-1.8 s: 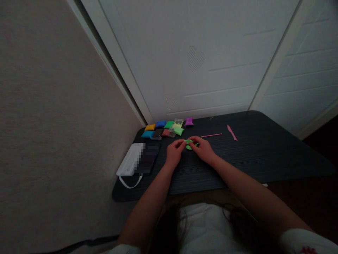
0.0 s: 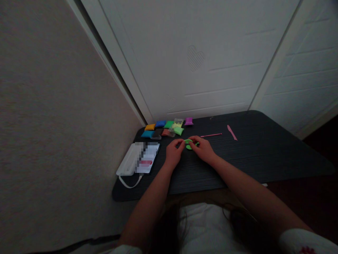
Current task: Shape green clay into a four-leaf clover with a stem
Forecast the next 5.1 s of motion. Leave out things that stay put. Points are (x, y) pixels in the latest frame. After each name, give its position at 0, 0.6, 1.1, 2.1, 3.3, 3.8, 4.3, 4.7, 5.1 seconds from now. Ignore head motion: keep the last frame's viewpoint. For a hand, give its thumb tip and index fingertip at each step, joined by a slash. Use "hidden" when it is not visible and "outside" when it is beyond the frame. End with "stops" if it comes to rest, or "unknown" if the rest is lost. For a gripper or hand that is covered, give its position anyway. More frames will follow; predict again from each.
single green clay leaf: (188, 141) (188, 142) (195, 141) (197, 151) (197, 163) (198, 161) (198, 161) (198, 158) (199, 166)
left hand: (185, 142)/(185, 141) (185, 143)/(185, 142) (188, 140)/(192, 139) (194, 158)/(193, 146) (196, 173)/(196, 156) (196, 170)/(196, 156) (197, 169)/(196, 156) (195, 168)/(196, 154) (190, 170)/(194, 165)
right hand: (190, 143)/(188, 141) (191, 143)/(188, 140) (199, 139)/(195, 134) (203, 156)/(200, 160) (198, 166)/(198, 171) (200, 163)/(197, 162) (199, 163)/(195, 159) (199, 160)/(197, 160) (205, 172)/(201, 162)

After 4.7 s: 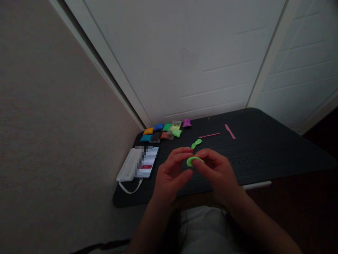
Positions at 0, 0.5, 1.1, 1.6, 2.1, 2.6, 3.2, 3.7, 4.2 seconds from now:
single green clay leaf: (194, 161) (195, 169) (198, 181) (198, 180) (197, 174) (196, 171) (197, 171) (188, 164) (191, 164)
left hand: (192, 170)/(191, 157) (186, 173)/(189, 168) (189, 184)/(194, 183) (191, 185)/(194, 183) (191, 179)/(192, 177) (190, 176)/(192, 174) (190, 176)/(193, 172) (185, 170)/(185, 162) (191, 170)/(190, 162)
right hand: (194, 163)/(193, 163) (201, 174)/(196, 164) (207, 183)/(203, 180) (206, 185)/(202, 178) (203, 181)/(201, 172) (200, 177)/(196, 170) (201, 177)/(199, 169) (200, 174)/(199, 163) (199, 168)/(197, 164)

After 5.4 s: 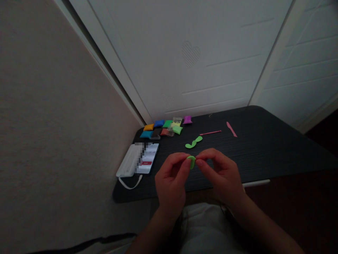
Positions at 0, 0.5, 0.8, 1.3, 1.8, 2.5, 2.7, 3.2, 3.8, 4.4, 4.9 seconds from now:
single green clay leaf: (192, 161) (195, 163) (197, 166) (199, 169) (200, 169) (199, 171) (200, 172) stops
left hand: (189, 162)/(188, 157) (191, 169)/(191, 164) (193, 171)/(195, 167) (194, 174)/(197, 170) (196, 175)/(198, 171) stops
right hand: (200, 164)/(197, 161) (202, 169)/(200, 163) (202, 171)/(200, 166) (204, 173)/(202, 168) (205, 175)/(207, 168) (205, 175)/(203, 170) (204, 176)/(201, 168) (204, 177)/(203, 169) (204, 180)/(205, 172) (203, 180)/(204, 173) (205, 177)/(205, 171)

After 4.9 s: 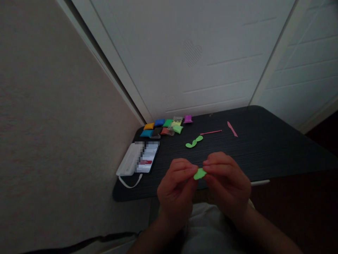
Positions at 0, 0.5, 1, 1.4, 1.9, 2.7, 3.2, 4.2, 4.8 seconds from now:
single green clay leaf: (200, 174) (200, 173) (199, 171) (198, 168) (197, 163) (198, 159) (198, 160) stops
left hand: (197, 176)/(197, 172) (197, 177)/(197, 171) (196, 175)/(196, 169) (195, 172)/(194, 168) (193, 168)/(191, 164) (193, 164)/(195, 162) (193, 164)/(195, 162) (189, 161)/(193, 162) (191, 162)/(193, 166)
right hand: (206, 177)/(206, 171) (206, 176)/(204, 170) (205, 174)/(204, 168) (204, 173)/(204, 165) (202, 169)/(199, 164) (201, 164)/(201, 156) (201, 165)/(199, 159) (199, 165)/(198, 151) (196, 170)/(194, 157)

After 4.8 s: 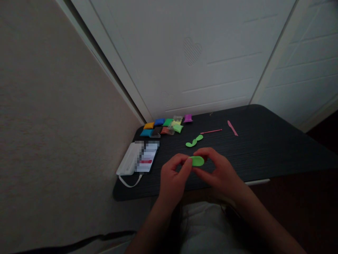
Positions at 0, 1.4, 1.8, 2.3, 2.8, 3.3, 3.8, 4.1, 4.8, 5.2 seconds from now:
left hand: (191, 161)/(193, 165) (191, 162)/(194, 167) (191, 162)/(193, 165) (189, 160)/(192, 164) (189, 160)/(191, 165) (189, 160)/(191, 165) (189, 160)/(192, 162) (190, 166)/(192, 154) (195, 171)/(195, 160) (195, 173)/(196, 163)
right hand: (196, 169)/(194, 156) (197, 170)/(193, 159) (199, 169)/(195, 157) (201, 169)/(198, 159) (202, 169)/(198, 160) (203, 169)/(198, 160) (204, 168)/(199, 159) (206, 167)/(202, 156) (203, 173)/(198, 159) (204, 173)/(199, 160)

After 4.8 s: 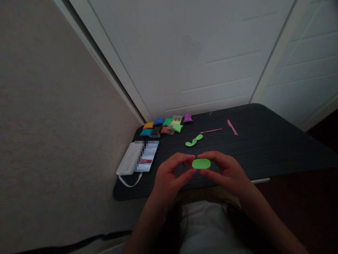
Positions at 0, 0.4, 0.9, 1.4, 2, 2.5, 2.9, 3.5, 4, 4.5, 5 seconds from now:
single green clay leaf: (201, 164) (201, 165) (201, 166) (201, 166) (199, 162) (205, 159) (208, 157) (208, 149) (205, 151) stops
joined pair of green clay leaves: (191, 143) (191, 143) (191, 143) (191, 143) (191, 143) (191, 143) (193, 143) (199, 145) (196, 152) stops
left hand: (195, 171)/(195, 160) (195, 172)/(195, 163) (193, 174)/(194, 163) (192, 171)/(193, 164) (190, 166)/(193, 162) (186, 143)/(186, 140) (192, 146)/(191, 144) (196, 149)/(196, 147) (197, 153)/(196, 152) (198, 154)/(196, 153) (198, 155)/(196, 155)
right hand: (202, 173)/(198, 159) (203, 173)/(198, 160) (203, 174)/(198, 160) (203, 174)/(198, 161) (203, 170)/(196, 160) (209, 165)/(204, 155) (212, 161)/(208, 153) (212, 156)/(207, 145) (209, 157)/(203, 145) (209, 156)/(202, 146) (209, 158)/(201, 148)

